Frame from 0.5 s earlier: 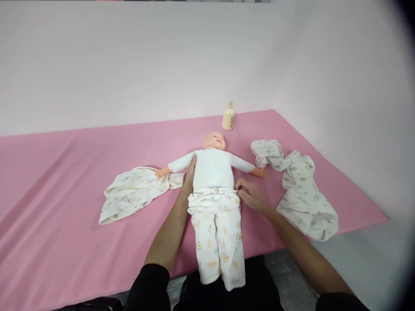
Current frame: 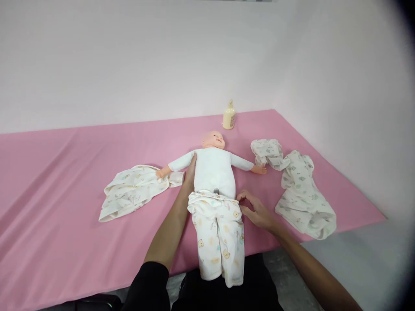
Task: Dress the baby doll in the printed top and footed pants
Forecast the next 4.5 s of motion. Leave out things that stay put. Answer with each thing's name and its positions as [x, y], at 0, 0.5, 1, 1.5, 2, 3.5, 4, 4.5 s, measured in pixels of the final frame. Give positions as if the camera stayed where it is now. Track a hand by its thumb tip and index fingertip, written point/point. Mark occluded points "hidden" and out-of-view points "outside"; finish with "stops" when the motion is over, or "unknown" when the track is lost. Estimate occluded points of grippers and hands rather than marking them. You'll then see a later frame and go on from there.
yellow bear-print pants: [218, 233] [219, 234] [221, 237] [221, 238] [222, 241] [222, 247] [223, 250] [225, 252]
right hand: [241, 205]/[238, 204] [242, 208]/[238, 203] [238, 214]/[236, 200] [238, 214]/[238, 206] [241, 229]/[239, 217] [241, 229]/[238, 225] [236, 279]/[236, 229] [239, 299]/[241, 231]

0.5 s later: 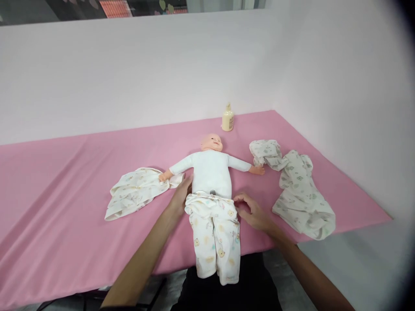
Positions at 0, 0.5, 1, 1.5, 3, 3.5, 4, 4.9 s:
yellow bear-print pants: [215, 233] [217, 236] [217, 237] [217, 240] [218, 245] [219, 249] [221, 251] [222, 260]
left hand: [193, 180]/[197, 180] [197, 216]/[192, 215] [206, 226]/[195, 216] [202, 219]/[198, 216] [204, 266]/[197, 231] [212, 263]/[197, 232] [212, 267]/[199, 236] [219, 277]/[194, 240]
right hand: [237, 208]/[234, 203] [234, 214]/[232, 200] [234, 214]/[234, 206] [237, 228]/[235, 216] [237, 228]/[234, 224] [230, 276]/[232, 229] [233, 296]/[236, 230] [236, 276]/[238, 248]

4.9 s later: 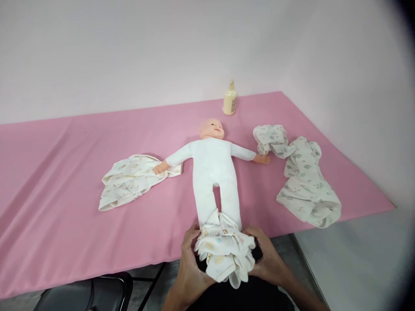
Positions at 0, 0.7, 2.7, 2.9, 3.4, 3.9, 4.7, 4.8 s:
yellow bear-print pants: [225, 250] [221, 262] outside [218, 293] outside outside [130, 195] [127, 187]
left hand: [222, 265]/[196, 231] [203, 263]/[201, 262] unknown
right hand: [239, 264]/[242, 238] [252, 256]/[250, 263] [272, 271]/[267, 278] [244, 302]/outside [272, 289]/[277, 266] [225, 247]/[219, 234] [267, 207]/[264, 204] [294, 190]/[295, 186]

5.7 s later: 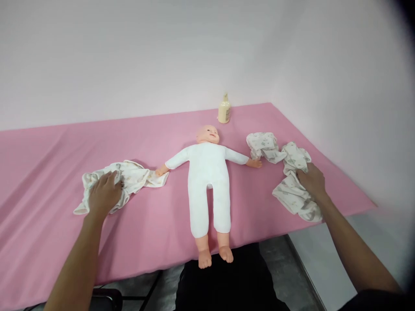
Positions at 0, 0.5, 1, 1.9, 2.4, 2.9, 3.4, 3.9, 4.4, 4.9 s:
yellow bear-print pants: [101, 186] [95, 186] [95, 186] [7, 231] stops
cream top with yellow print: [133, 176] [127, 176] [128, 178] [94, 190] stops
white top with green print: [263, 146] [263, 146] [262, 144] [264, 147] [228, 229] [227, 188] [273, 192] [338, 153] [281, 174] [246, 238]
green-print footed pants: [296, 184] [301, 179] [349, 237] stops
left hand: [119, 182]/[115, 171] [96, 187]/[98, 175] [109, 183]/[104, 177] [213, 174]/[202, 138] [220, 159]/[218, 166] [205, 153]/[190, 163] [207, 211]/[213, 153] [246, 173]/[231, 150] [224, 164]/[216, 170] [260, 174]/[242, 184]
right hand: [298, 169]/[300, 168] [301, 180]/[307, 183] [267, 153]/[267, 143] [285, 122]/[276, 122] [245, 190]/[233, 155] [269, 131]/[259, 138] [339, 52]/[306, 90] unknown

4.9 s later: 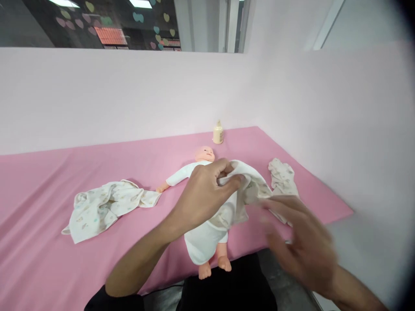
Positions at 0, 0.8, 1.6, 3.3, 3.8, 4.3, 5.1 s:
white top with green print: [230, 203] [206, 242] [217, 184] [176, 175] [144, 165] [164, 176] [165, 173]
left hand: [241, 176]/[231, 185] [221, 191]/[217, 179] [177, 163]/[166, 169] [146, 159]/[145, 161] [93, 141]/[92, 140] [143, 166]/[140, 163] [143, 179]/[141, 175]
right hand: [269, 212]/[268, 192] [236, 215]/[235, 213] [284, 142]/[293, 160] [196, 144]/[202, 147] [186, 119]/[193, 125] [191, 144]/[190, 143] unknown

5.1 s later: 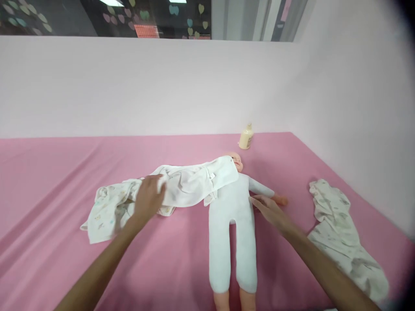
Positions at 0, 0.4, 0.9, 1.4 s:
yellow bear-print pants: [106, 213] [109, 214] [91, 223] [55, 239]
cream top with yellow print: [132, 197] [140, 205] [124, 206] [92, 211]
left hand: [163, 184]/[162, 178] [134, 198]/[114, 188] [106, 206]/[98, 209] unknown

